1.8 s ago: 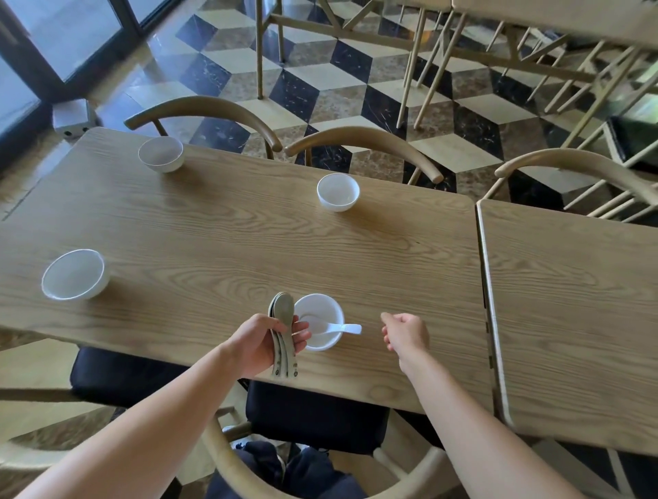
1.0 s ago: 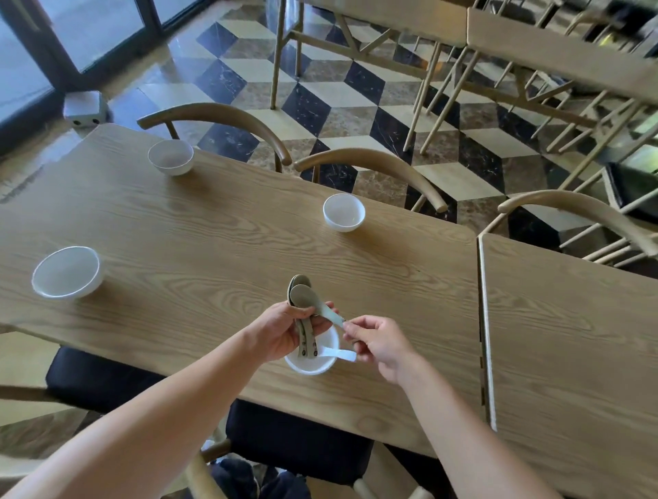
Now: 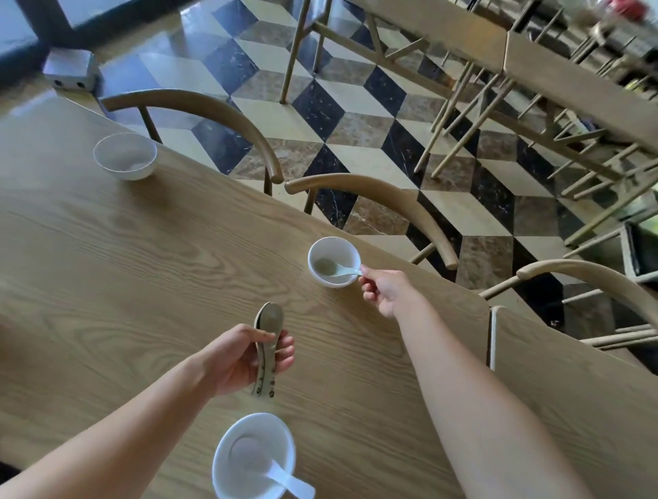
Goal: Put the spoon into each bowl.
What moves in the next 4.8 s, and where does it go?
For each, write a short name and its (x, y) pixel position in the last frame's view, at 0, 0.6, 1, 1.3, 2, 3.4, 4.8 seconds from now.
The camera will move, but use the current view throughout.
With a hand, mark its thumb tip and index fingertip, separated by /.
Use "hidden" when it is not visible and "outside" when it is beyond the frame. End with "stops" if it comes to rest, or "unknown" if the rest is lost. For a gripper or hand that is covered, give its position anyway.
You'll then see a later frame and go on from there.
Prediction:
pale green ceramic spoon: (268, 346) (263, 350) (251, 367) (224, 391) outside outside outside
pale green ceramic spoon: (259, 348) (253, 353) (236, 374) (203, 406) outside outside (51, 171)
left hand: (279, 343)/(294, 340) (266, 346)/(285, 344) (252, 369)/(274, 363) (216, 407)/(240, 408) outside outside (7, 215)/(12, 195)
right hand: (357, 273)/(359, 276) (359, 276)/(363, 280) (367, 316)/(367, 314) (252, 430)/(251, 438) outside outside (66, 179)/(55, 181)

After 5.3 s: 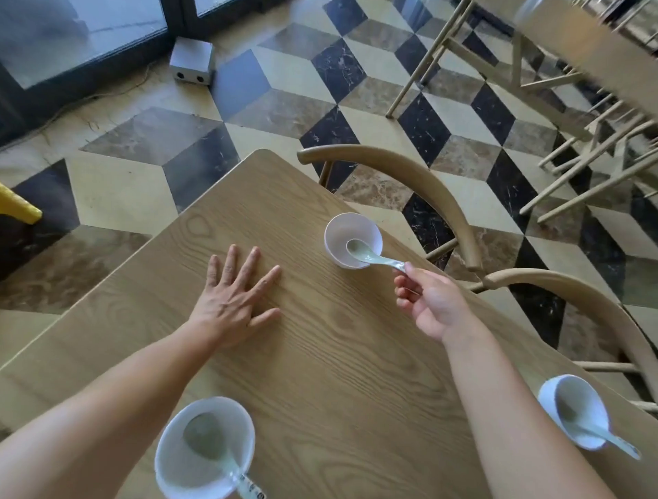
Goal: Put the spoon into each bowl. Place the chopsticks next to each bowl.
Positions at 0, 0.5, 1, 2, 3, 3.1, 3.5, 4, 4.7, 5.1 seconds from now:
pale green ceramic spoon: (375, 257) (356, 246) stops
left hand: (280, 307)/(275, 265) (277, 307)/(275, 264) (279, 305)/(277, 263) outside unknown
right hand: (401, 268)/(393, 270) (378, 256)/(380, 261) (386, 270)/(387, 273) outside unknown

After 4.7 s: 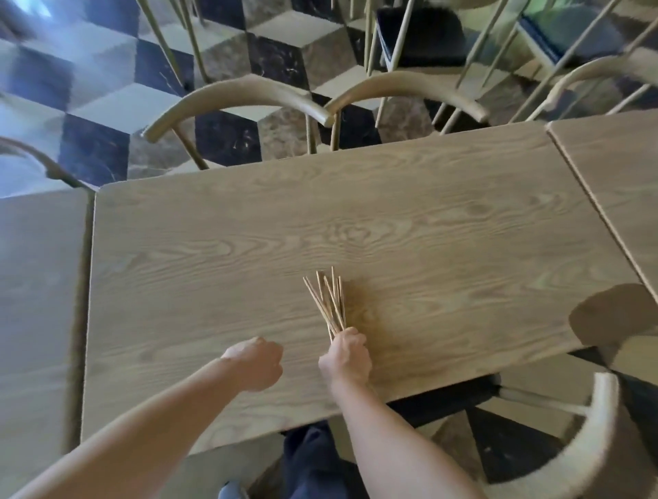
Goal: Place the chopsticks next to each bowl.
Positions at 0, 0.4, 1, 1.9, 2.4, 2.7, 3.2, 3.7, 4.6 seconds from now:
bundle of wooden chopsticks: (334, 317) (323, 327) outside outside outside outside outside outside outside
left hand: (275, 358)/(275, 361) (267, 353)/(271, 362) outside outside outside outside outside outside outside
right hand: (338, 351)/(349, 337) (326, 341)/(330, 340) outside outside outside outside outside outside outside

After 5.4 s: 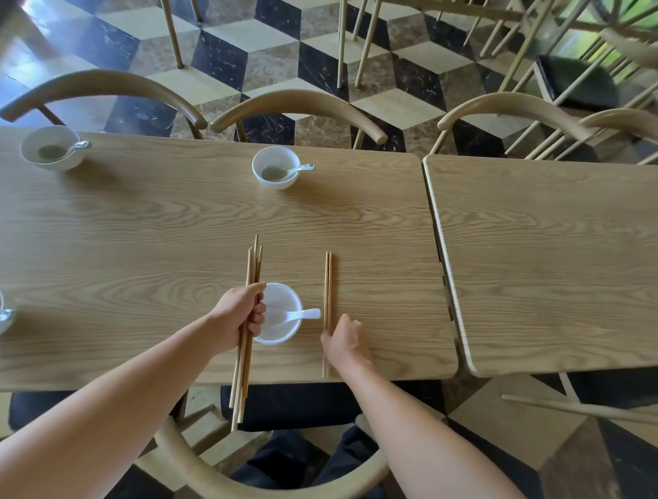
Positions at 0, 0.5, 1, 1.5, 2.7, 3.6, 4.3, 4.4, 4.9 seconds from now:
bundle of wooden chopsticks: (247, 331) (292, 307) (304, 304) (317, 285) (262, 276) (245, 270) stops
pair of wooden chopsticks: hidden hidden (324, 309) (329, 279) (340, 180) (329, 192) (324, 189) stops
left hand: (265, 288)/(261, 298) (301, 270)/(312, 276) (320, 274)/(330, 278) (330, 252)/(340, 257) (270, 238)/(281, 243) (253, 235)/(262, 239) stops
right hand: (328, 329)/(336, 331) (297, 301)/(296, 304) (316, 313)/(311, 318) (329, 296)/(330, 302) (336, 200)/(339, 198) (327, 204)/(332, 205) (322, 202)/(325, 203) stops

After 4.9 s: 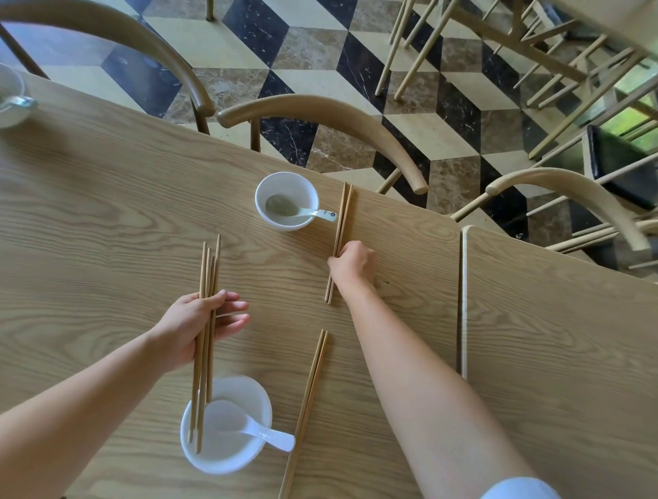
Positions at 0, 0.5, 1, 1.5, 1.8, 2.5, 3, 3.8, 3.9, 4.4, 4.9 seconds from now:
bundle of wooden chopsticks: (205, 343) (207, 346) (200, 384) (192, 400) (192, 401) (191, 402) (197, 398) (221, 333) (221, 332) (211, 335) (205, 340)
left hand: (229, 294)/(240, 300) (233, 296)/(245, 304) (231, 328)/(244, 338) (225, 345)/(240, 353) (227, 347)/(242, 356) (224, 348)/(239, 357) (232, 346)/(245, 355) (247, 290)/(258, 299) (245, 291)/(256, 299) (235, 292)/(246, 300) (229, 297)/(240, 305)
right hand: (332, 258)/(337, 260) (349, 281)/(351, 286) (302, 410)/(312, 414) (302, 416)/(309, 421) (301, 416)/(309, 420) (301, 416)/(310, 422) (303, 416)/(310, 420) (316, 362)/(329, 362) (311, 358)/(327, 359) (316, 361)/(324, 367) (315, 360)/(322, 364)

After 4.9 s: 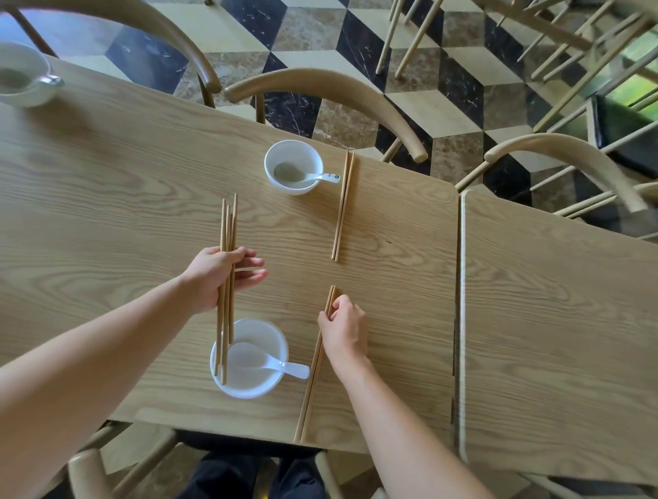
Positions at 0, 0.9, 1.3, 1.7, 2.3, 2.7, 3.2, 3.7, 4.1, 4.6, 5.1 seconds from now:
bundle of wooden chopsticks: (226, 288) (224, 287) (228, 283) (216, 266) stops
left hand: (245, 251)/(255, 258) (245, 250)/(255, 257) (249, 247)/(258, 254) (234, 232)/(243, 238) (243, 221)/(234, 242) stops
right hand: (324, 310)/(330, 313) (322, 310)/(329, 312) (323, 306)/(334, 305) (346, 246)/(351, 255) (317, 309)/(328, 313) (320, 309)/(330, 314) (319, 307)/(331, 313) (336, 232)/(348, 238) (337, 233)/(343, 233) stops

